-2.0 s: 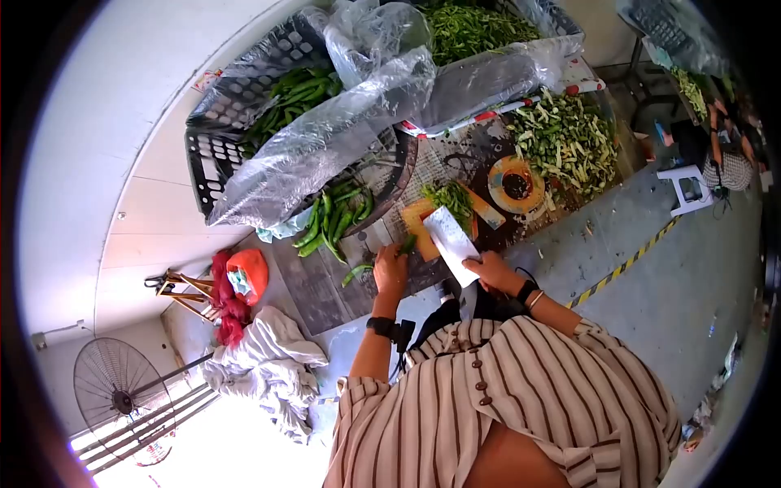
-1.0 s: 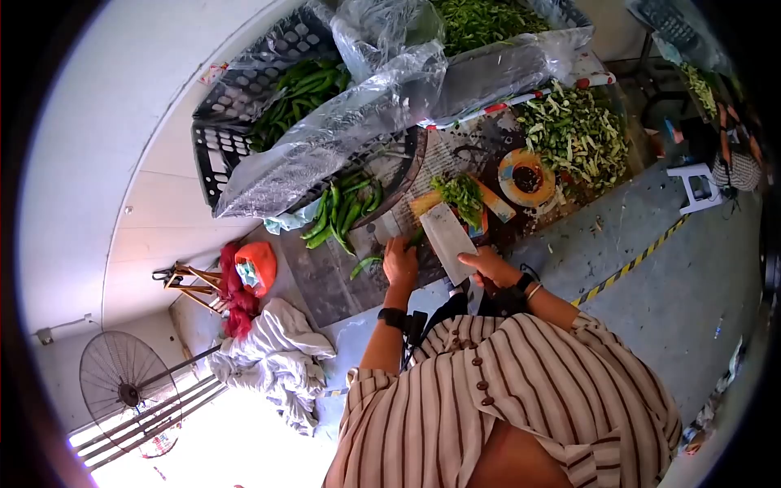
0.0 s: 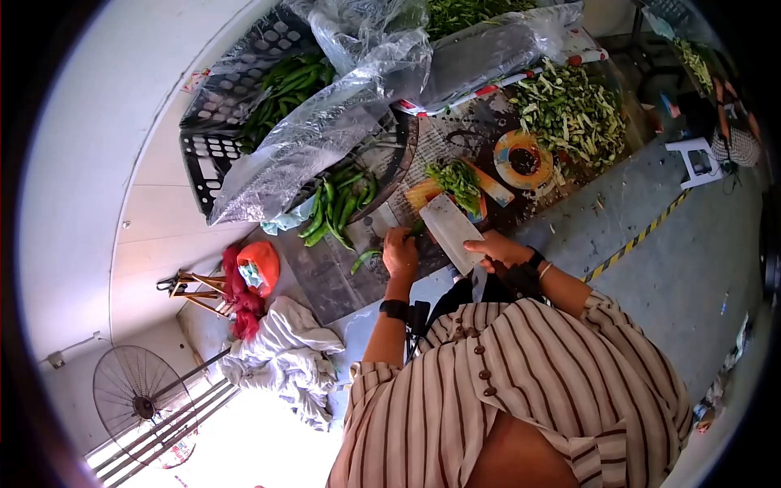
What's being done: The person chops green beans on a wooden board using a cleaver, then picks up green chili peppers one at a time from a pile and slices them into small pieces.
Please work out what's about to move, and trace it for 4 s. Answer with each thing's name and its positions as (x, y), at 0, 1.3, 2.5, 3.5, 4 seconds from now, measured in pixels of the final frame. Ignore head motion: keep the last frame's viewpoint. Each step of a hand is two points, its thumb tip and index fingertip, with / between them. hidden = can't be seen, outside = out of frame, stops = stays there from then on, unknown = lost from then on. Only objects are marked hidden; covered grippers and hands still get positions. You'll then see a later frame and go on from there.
steel cleaver: (453, 234) (452, 235) (441, 241) stops
left hand: (410, 238)/(408, 231) (410, 238)/(408, 231) (408, 251)/(402, 246) (409, 259)/(402, 256) (409, 259)/(403, 256)

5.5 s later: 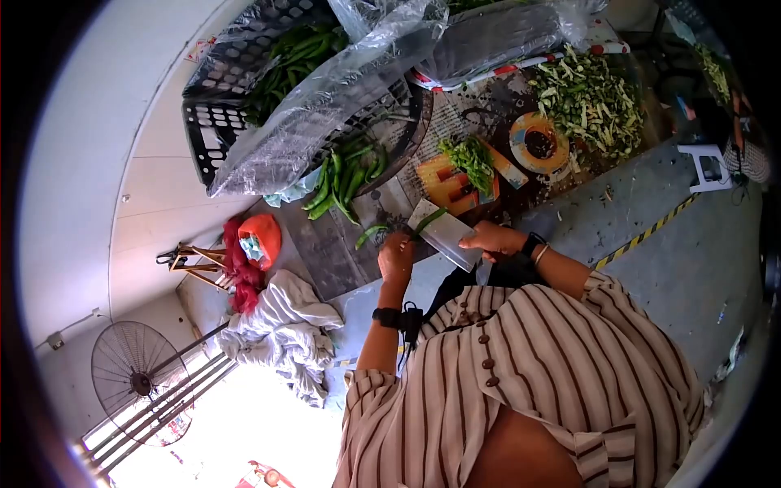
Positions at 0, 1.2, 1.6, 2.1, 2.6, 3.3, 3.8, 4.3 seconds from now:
steel cleaver: (444, 234) (477, 186) (475, 189) (460, 192) (455, 195) (429, 202) (426, 201) (427, 187)
green chili pepper: (425, 223) (430, 211) (437, 211) stops
left hand: (410, 244)/(407, 239) (428, 221)/(419, 201) (432, 219)/(431, 208) (435, 217)/(436, 207) (434, 218)/(434, 212) stops
right hand: (460, 242)/(467, 250) (489, 204)/(489, 214) (489, 205)/(490, 219) (479, 214)/(490, 218) (478, 217)/(490, 219) (455, 211)/(465, 210) (454, 211)/(464, 210) (452, 203)/(462, 202)

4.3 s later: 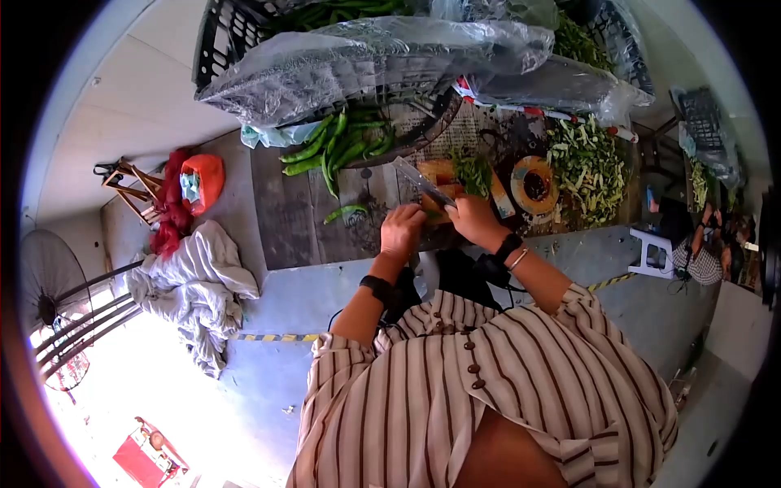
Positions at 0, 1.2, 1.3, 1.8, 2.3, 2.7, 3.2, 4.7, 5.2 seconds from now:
steel cleaver: (426, 185) (426, 202) (424, 203) (417, 192) (422, 200) (414, 194) (421, 187) (414, 201) (398, 189)
left hand: (419, 219)/(422, 217) (420, 221)/(421, 220) (419, 222)/(420, 221) (420, 219)/(422, 217) (419, 221)/(421, 219) (419, 222)/(421, 212) (408, 225)/(408, 214) stops
right hand: (446, 210)/(454, 212) (448, 221)/(457, 223) (448, 223)/(457, 226) (441, 215)/(450, 218) (446, 224)/(456, 226) (433, 214)/(443, 217) (441, 213)/(451, 217) (436, 222)/(448, 226) (422, 210)/(433, 213)

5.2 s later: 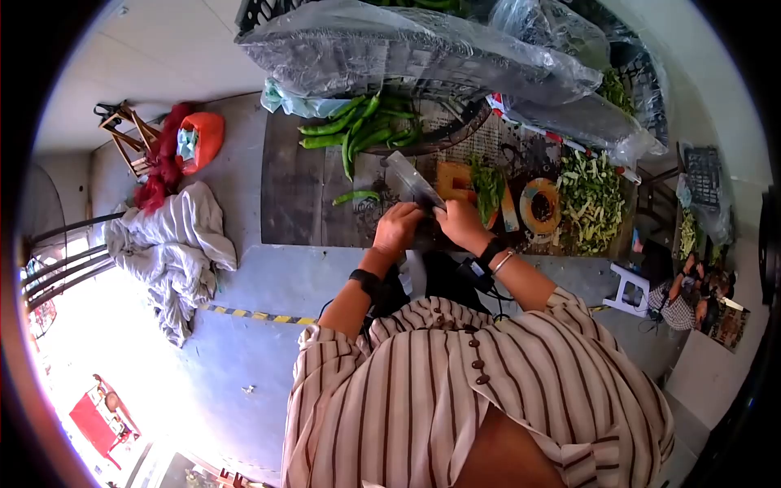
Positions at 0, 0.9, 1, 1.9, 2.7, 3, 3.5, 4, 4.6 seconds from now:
steel cleaver: (415, 184) (414, 192) (420, 185) (425, 200) (417, 186) (421, 201) (413, 185) (415, 198) (420, 193)
right hand: (435, 209)/(444, 214) (435, 218)/(446, 223) (438, 213)/(450, 219) (446, 223)/(456, 227) (437, 213)/(448, 216) (444, 227)/(455, 230) (435, 210)/(445, 214) (438, 226)/(451, 231) (439, 218)/(452, 223)

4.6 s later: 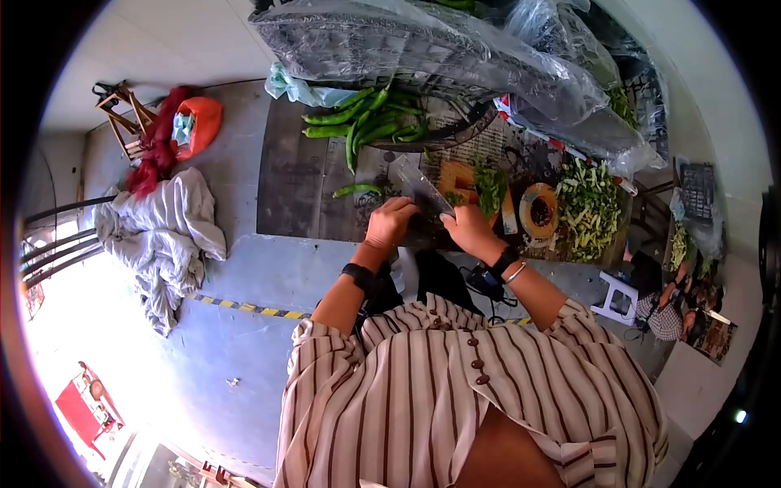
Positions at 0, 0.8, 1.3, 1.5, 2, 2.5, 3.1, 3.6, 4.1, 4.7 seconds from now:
steel cleaver: (423, 190) (464, 180) (547, 230) (552, 234) (551, 227) (502, 215) (488, 210) (481, 206) (449, 195) (437, 193)
curved green chili pepper: (358, 189) (358, 189) (358, 189) (358, 189) (358, 189) (358, 189) (371, 166) (412, 192) (415, 205) (412, 207)
left hand: (408, 215)/(416, 210) (415, 211)/(424, 201) (469, 208)/(476, 182) (480, 203)/(486, 180) (436, 198)/(442, 172) (353, 199)/(354, 175) (378, 180)/(373, 166) (419, 191)/(412, 193) (425, 200)/(414, 207) (420, 198)/(410, 205)
right hand: (441, 217)/(453, 222) (469, 214)/(472, 221) (537, 253)/(529, 264) (542, 255)/(534, 266) (545, 249)/(537, 261) (508, 242)/(506, 246) (491, 237)/(493, 245) (485, 237)/(485, 247) (463, 233)/(464, 239) (451, 220)/(453, 222)

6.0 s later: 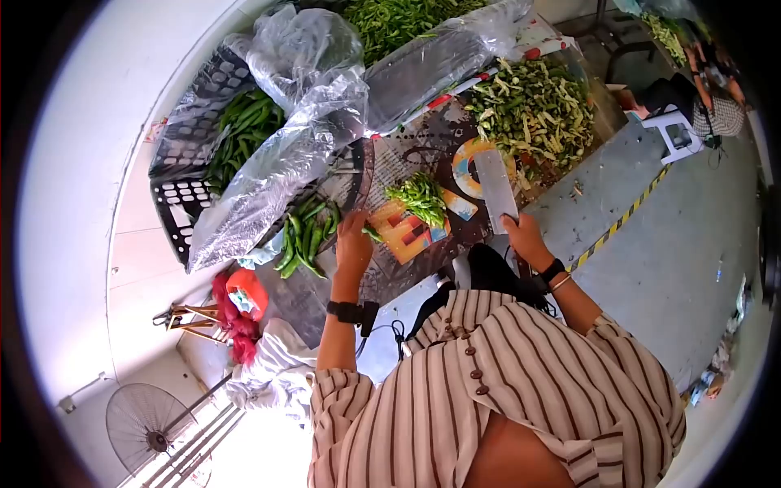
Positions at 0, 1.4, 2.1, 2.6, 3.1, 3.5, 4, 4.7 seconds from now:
steel cleaver: (497, 190) (414, 234) (402, 238) (402, 239) (394, 238) (393, 240) stops
curved green chili pepper: (371, 233) (400, 250) stops
left hand: (364, 231)/(365, 213) (392, 256)/(393, 249) (390, 257)/(391, 250) (389, 256)/(391, 251) (389, 256)/(391, 251) (387, 257)/(389, 252) stops
right hand: (503, 219)/(508, 229) (436, 255)/(446, 254) (424, 256)/(438, 255) (423, 256)/(437, 256) (418, 254)/(430, 252) (418, 255)/(426, 251) (416, 254)/(419, 249) (414, 254)/(413, 248)

